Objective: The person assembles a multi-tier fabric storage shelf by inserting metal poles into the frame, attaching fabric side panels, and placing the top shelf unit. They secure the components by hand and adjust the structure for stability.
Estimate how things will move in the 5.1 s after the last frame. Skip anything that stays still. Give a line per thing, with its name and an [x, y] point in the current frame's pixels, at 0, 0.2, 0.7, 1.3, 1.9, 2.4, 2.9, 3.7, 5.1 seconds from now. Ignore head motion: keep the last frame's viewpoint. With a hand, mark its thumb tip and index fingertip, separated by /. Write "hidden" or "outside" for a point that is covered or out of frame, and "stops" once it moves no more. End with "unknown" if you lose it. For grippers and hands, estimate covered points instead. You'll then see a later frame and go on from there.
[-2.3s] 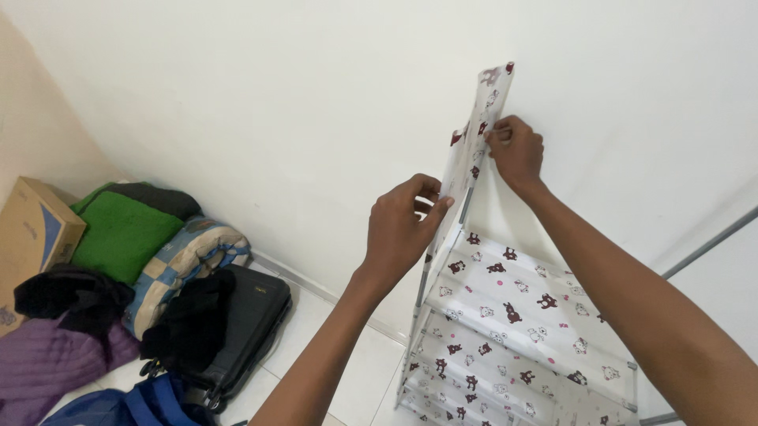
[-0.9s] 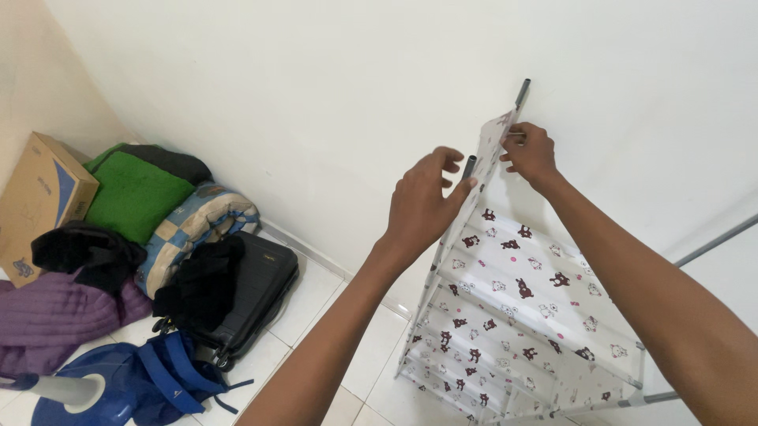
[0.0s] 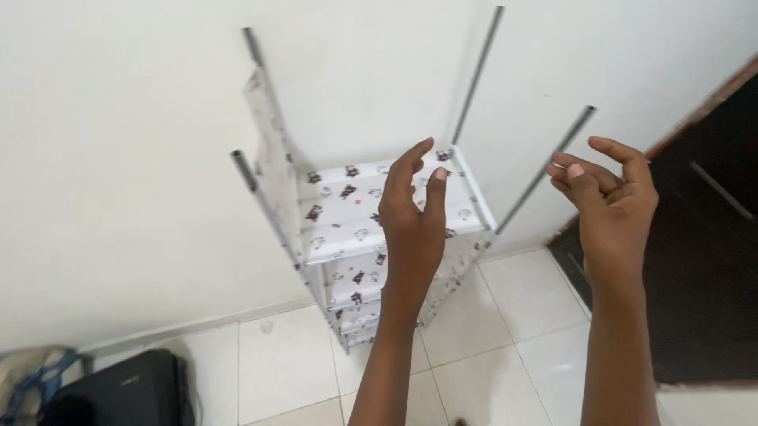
left hand: [439, 169]/[430, 144] [533, 199]/[515, 170] outside unknown
right hand: [576, 166]/[589, 144] [735, 242]/outside outside unknown

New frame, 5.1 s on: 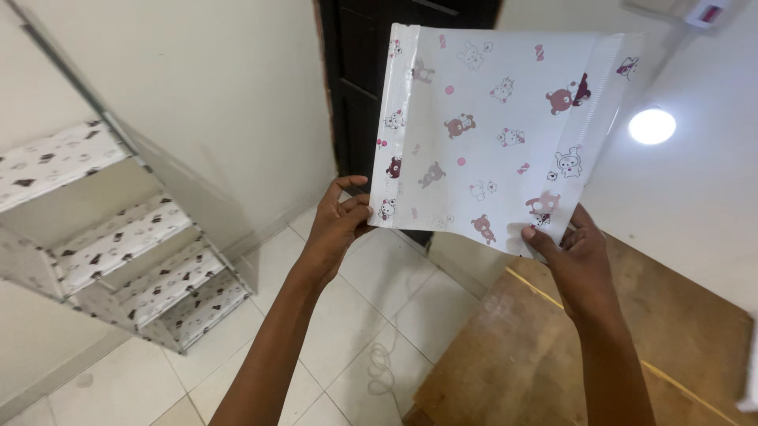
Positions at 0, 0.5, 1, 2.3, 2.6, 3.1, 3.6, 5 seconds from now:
bear-print fabric side panel: [491, 136] [284, 95] outside outside outside outside outside outside
left hand: [371, 207]/[366, 184] [199, 180]/[191, 165] [90, 67]/[75, 59] outside outside outside outside outside
right hand: [526, 232]/[539, 200] [362, 181]/[364, 163] [251, 69]/[259, 62] outside outside outside outside outside

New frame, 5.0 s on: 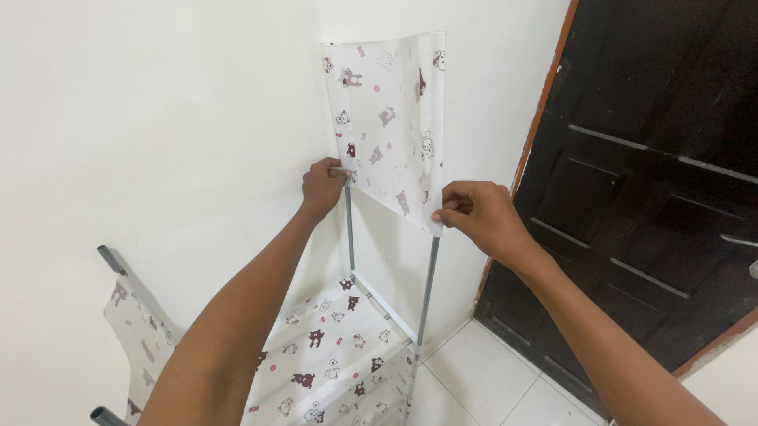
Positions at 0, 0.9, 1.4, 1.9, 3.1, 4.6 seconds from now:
bear-print fabric side panel: [387, 128] [386, 120] [394, 124] [398, 134] [402, 196] [391, 250]
left hand: [348, 174]/[341, 166] [438, 214]/[437, 202] [438, 221]/[438, 211] [336, 170]/[327, 155] [356, 165]/[351, 161] [350, 186]/[348, 182]
right hand: [437, 218]/[442, 213] [433, 206]/[444, 181] [437, 212]/[445, 193] [436, 235]/[451, 234] [437, 242]/[452, 242] [431, 272]/[444, 274]

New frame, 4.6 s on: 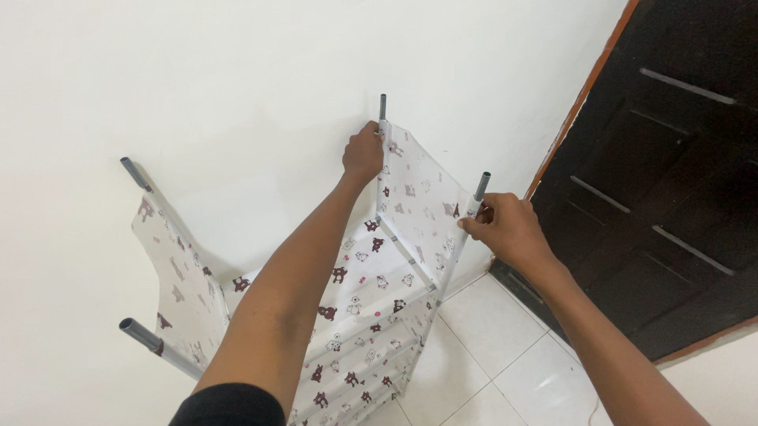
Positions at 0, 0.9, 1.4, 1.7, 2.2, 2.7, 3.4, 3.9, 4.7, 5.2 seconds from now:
bear-print fabric side panel: [423, 204] [401, 218] stops
left hand: [380, 137]/[379, 132] [496, 206]/[482, 175] [630, 299]/[630, 286] [718, 360]/[731, 376] outside unknown
right hand: [463, 228]/[477, 230] [541, 200]/[538, 186] outside outside unknown

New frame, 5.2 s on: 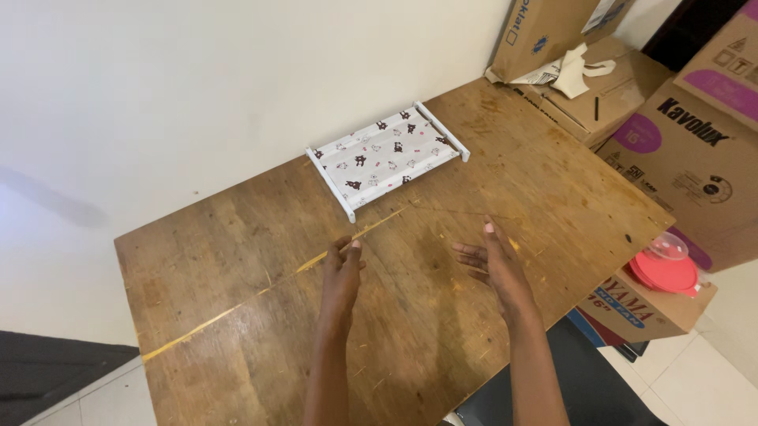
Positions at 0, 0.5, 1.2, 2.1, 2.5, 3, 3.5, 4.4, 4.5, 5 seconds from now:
bear-print shelf tier with white plastic ends: [387, 157] [387, 157] [423, 137] [293, 222] [167, 354] outside outside hidden hidden hidden
left hand: [356, 245]/[350, 239] [375, 204]/[365, 209] [382, 187]/[379, 196] [221, 329]/[238, 328] outside outside outside unknown
right hand: [490, 225]/[487, 220] [481, 214]/[484, 209] [479, 180]/[481, 167] [377, 170]/[372, 173] [263, 236]/[259, 236] outside/[113, 424] outside unknown

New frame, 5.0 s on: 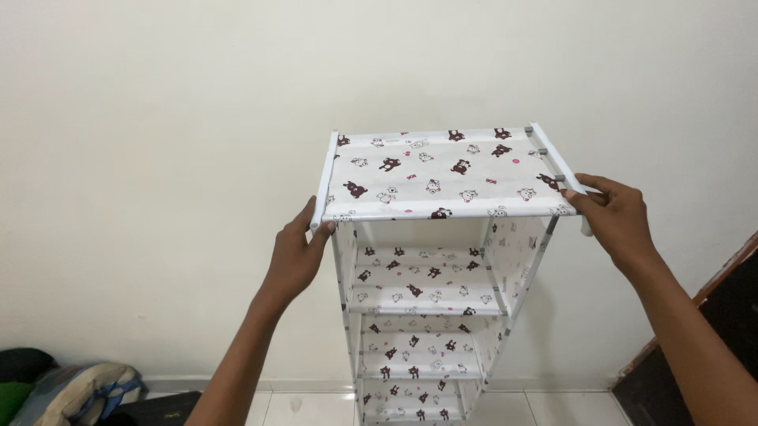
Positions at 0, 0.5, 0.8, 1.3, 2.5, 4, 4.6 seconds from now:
bear-print shelf tier with white plastic ends: [443, 174] [440, 172] [437, 178] [434, 180] [429, 185] [425, 175] [426, 184]
left hand: [330, 223]/[315, 198] [326, 210]/[320, 189] [332, 216]/[325, 194] [324, 210]/[317, 197] [314, 250]/[319, 241] [297, 248]/[309, 209] [315, 228]/[313, 216]
right hand: [566, 194]/[575, 179] [559, 194]/[568, 181] [556, 194]/[573, 184] [395, 237]/[385, 190] [325, 222]/[296, 196] [326, 215]/[304, 203] [331, 223]/[310, 201]

